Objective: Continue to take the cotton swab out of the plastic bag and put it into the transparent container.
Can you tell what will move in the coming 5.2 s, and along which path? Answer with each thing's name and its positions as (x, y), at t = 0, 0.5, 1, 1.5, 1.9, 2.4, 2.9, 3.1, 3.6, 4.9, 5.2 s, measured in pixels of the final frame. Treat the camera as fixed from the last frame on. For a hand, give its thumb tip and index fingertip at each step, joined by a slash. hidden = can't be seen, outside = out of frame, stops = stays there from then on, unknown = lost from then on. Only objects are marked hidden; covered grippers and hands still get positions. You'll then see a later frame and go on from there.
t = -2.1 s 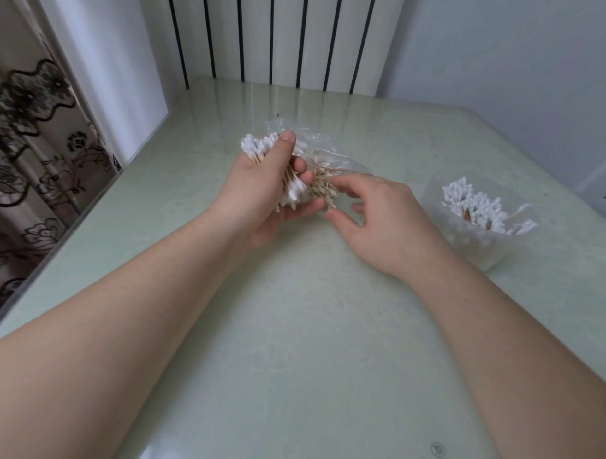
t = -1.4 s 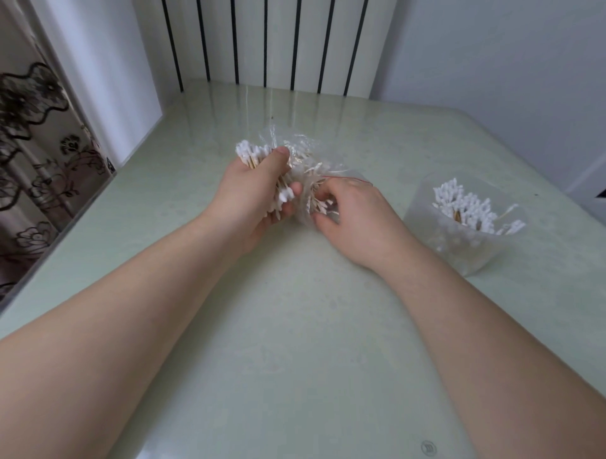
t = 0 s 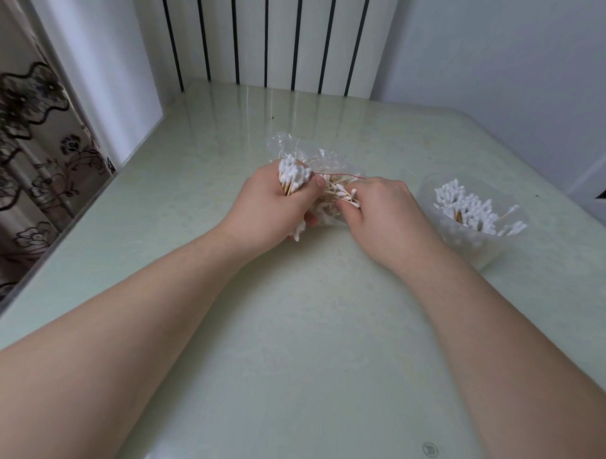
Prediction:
large bundle of cotton swabs: (294, 185) (287, 183) (290, 185) (276, 174) (269, 166) (277, 168) (287, 176) (277, 171) (258, 168) (279, 171) (270, 171)
clear plastic bag of swabs: (327, 182) (324, 181) (324, 182) (317, 184) (313, 180) stops
small bunch of cotton swabs: (346, 194) (355, 183) (364, 171) (375, 160) (376, 158) (372, 159) (341, 179) (329, 180) (314, 194) (334, 188) (321, 188)
left hand: (319, 176)/(314, 190) (305, 177)/(313, 180) (306, 180)/(304, 192) (294, 160)/(293, 186) (289, 145)/(291, 156) (306, 149)/(303, 168) (329, 162)/(327, 176) (316, 149)/(316, 169) (279, 140)/(282, 143) (325, 152)/(311, 180) (298, 138)/(304, 165)
right hand: (338, 195)/(343, 201) (349, 180)/(362, 195) (361, 169)/(371, 185) (372, 157)/(372, 173) (373, 155)/(368, 170) (366, 156)/(358, 170) (329, 176)/(325, 202) (324, 188)/(325, 215) (323, 200)/(329, 226) (326, 190)/(326, 218) (324, 192)/(322, 223)

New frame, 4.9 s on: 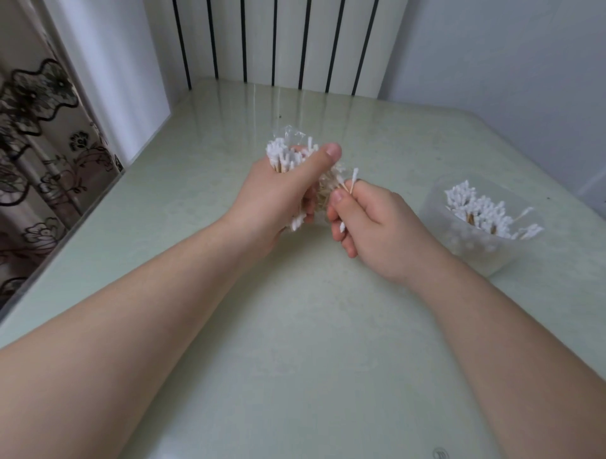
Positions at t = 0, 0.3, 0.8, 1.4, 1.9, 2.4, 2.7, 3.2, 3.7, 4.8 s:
large bundle of cotton swabs: (289, 170) (279, 170) (297, 180) (292, 173) (289, 174) (291, 177) (288, 178) (319, 202) (316, 206) (313, 209)
small bunch of cotton swabs: (344, 187) (330, 187) (357, 176) (354, 175) (332, 179) (323, 186) hidden hidden hidden hidden
left hand: (336, 151)/(320, 179) (308, 137)/(314, 164) (339, 164)/(329, 187) (324, 155)/(321, 182) (319, 150)/(316, 178) (312, 155)/(320, 167) (310, 151)/(310, 172) (350, 197)/(348, 203) (353, 196)/(348, 206) (350, 197)/(353, 200)
right hand: (336, 190)/(335, 218) (334, 192)/(331, 223) (350, 183)/(347, 205) (352, 181)/(328, 179) (351, 191)/(319, 181) (346, 201)/(313, 178) (364, 184)/(340, 167) (358, 170)/(342, 149) (299, 253)/(317, 155) (305, 273)/(316, 155)

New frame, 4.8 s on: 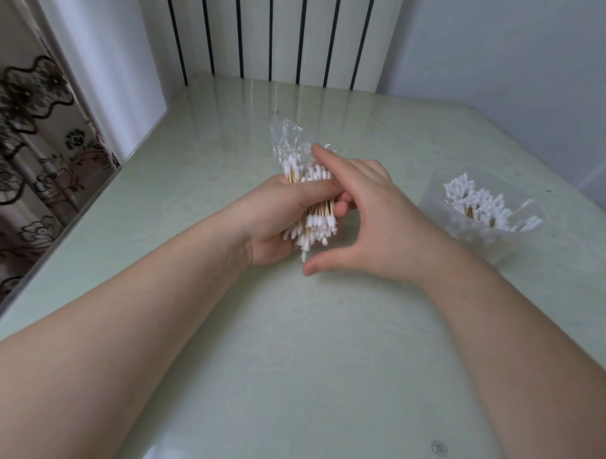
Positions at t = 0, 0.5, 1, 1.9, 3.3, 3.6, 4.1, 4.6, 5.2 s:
large bundle of cotton swabs: (310, 203) (312, 196) (323, 195) (318, 200) (276, 168) (281, 174) (288, 173) (288, 174) (280, 172)
clear plastic bag of swabs: (294, 147) (294, 147) (294, 147) (294, 147) (320, 165) (321, 168) stops
left hand: (347, 190)/(350, 194) (347, 185)/(352, 189) (359, 200)/(362, 197) (355, 191)/(359, 198) (302, 159)/(303, 160) (308, 170)/(309, 172) (315, 167)/(318, 175) (311, 168)/(315, 175) (304, 169)/(302, 180)
right hand: (302, 268)/(312, 149) (298, 243)/(308, 154) (298, 248)/(311, 151) (307, 247)/(310, 149) (342, 211)/(318, 178) (313, 214)/(308, 178) (346, 196)/(334, 190) (312, 207)/(320, 205) (344, 195)/(332, 192)

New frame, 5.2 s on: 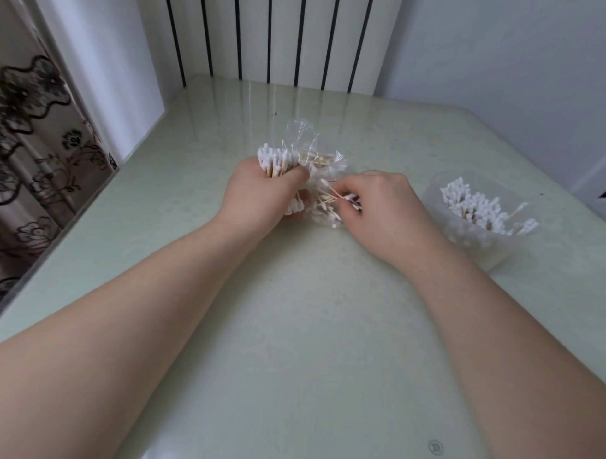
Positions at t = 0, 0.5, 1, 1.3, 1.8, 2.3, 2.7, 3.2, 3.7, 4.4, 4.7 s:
large bundle of cotton swabs: (279, 174) (286, 177) (291, 181) (290, 180) (296, 177) (316, 193) (313, 188) (286, 168) (291, 174) (282, 170) (286, 175)
small bunch of cotton swabs: (341, 197) (339, 199) (356, 182) (358, 177) (358, 178) (368, 168) (372, 165) (361, 173) (343, 181) (363, 166) (337, 182)
left hand: (303, 172)/(301, 182) (307, 175)/(303, 184) (309, 174)/(298, 188) (306, 173)/(299, 188) (328, 169)/(328, 178) (348, 200)/(339, 189) (339, 198)/(331, 191) (330, 160)/(321, 158) (326, 165)/(333, 174) (325, 155)/(318, 158) (325, 160)/(328, 168)
right hand: (342, 198)/(330, 194) (333, 201)/(354, 215) (346, 176)/(347, 186) (345, 170)/(339, 175) (347, 170)/(340, 179) (361, 157)/(353, 158) (370, 149)/(362, 152) (361, 158)/(353, 164) (342, 173)/(335, 179) (366, 155)/(358, 158) (332, 177)/(329, 179)

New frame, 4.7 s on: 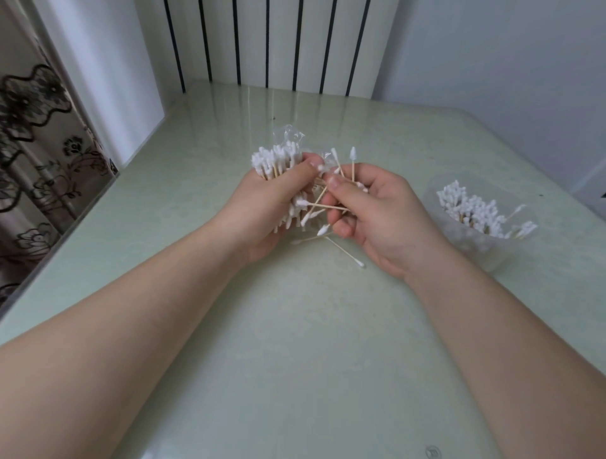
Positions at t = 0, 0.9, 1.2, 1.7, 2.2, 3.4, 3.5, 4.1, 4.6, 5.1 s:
large bundle of cotton swabs: (282, 180) (298, 192) (300, 195) (304, 197) (292, 189) (292, 185) (301, 192) (292, 184) (300, 193) (308, 204)
small bunch of cotton swabs: (333, 186) (347, 186) (348, 188) (362, 174) (363, 167) (349, 186) (343, 193) hidden hidden hidden
left hand: (321, 164)/(324, 173) (341, 191)/(343, 196) (336, 216)/(337, 210) (335, 216)/(341, 206) (326, 175)/(321, 189) (321, 188)/(334, 185) (327, 194)/(341, 190) (325, 176)/(327, 181) (337, 198)/(345, 196) (338, 214)/(348, 210)
right hand: (328, 181)/(325, 183) (337, 180)/(333, 183) (340, 174)/(338, 185) (355, 172)/(344, 164) (360, 166)/(338, 163) (354, 175)/(352, 142) (343, 174)/(339, 155) (295, 262)/(316, 140) (298, 256)/(319, 146) (301, 251)/(314, 156)

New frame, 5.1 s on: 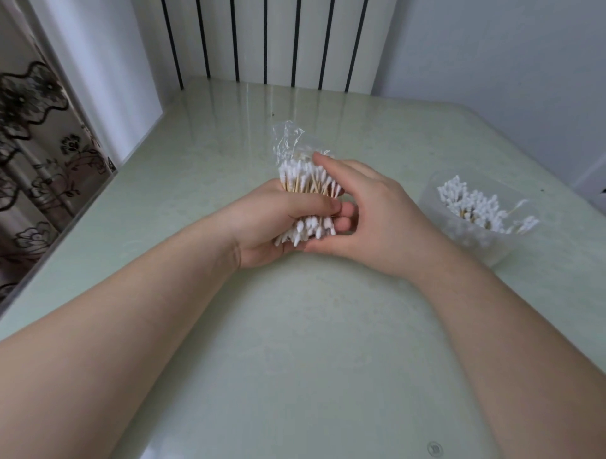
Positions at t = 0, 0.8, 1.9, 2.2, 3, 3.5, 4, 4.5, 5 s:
large bundle of cotton swabs: (308, 201) (276, 184) (279, 180) (301, 200) (260, 172) (268, 175) (277, 170) stops
clear plastic bag of swabs: (295, 147) (295, 147) (295, 147) (295, 147) (311, 181) (318, 181) (324, 182) (318, 186) (320, 187)
small bunch of cotton swabs: hidden hidden hidden hidden hidden (321, 211) (327, 195) (347, 194) (359, 169)
left hand: (338, 210)/(348, 206) (314, 167)/(303, 184) (309, 172)/(313, 177) (339, 201)/(337, 200) (289, 165)/(287, 166) (296, 177)/(297, 183) (304, 169)/(309, 177) (302, 178)/(299, 180) (305, 169)/(305, 170)
right hand: (301, 248)/(314, 151) (337, 239)/(342, 246) (304, 234)/(309, 173) (298, 247)/(310, 152) (325, 203)/(312, 178) (299, 220)/(302, 205) (331, 195)/(321, 194) (338, 192)/(327, 189) (367, 158)/(359, 158)

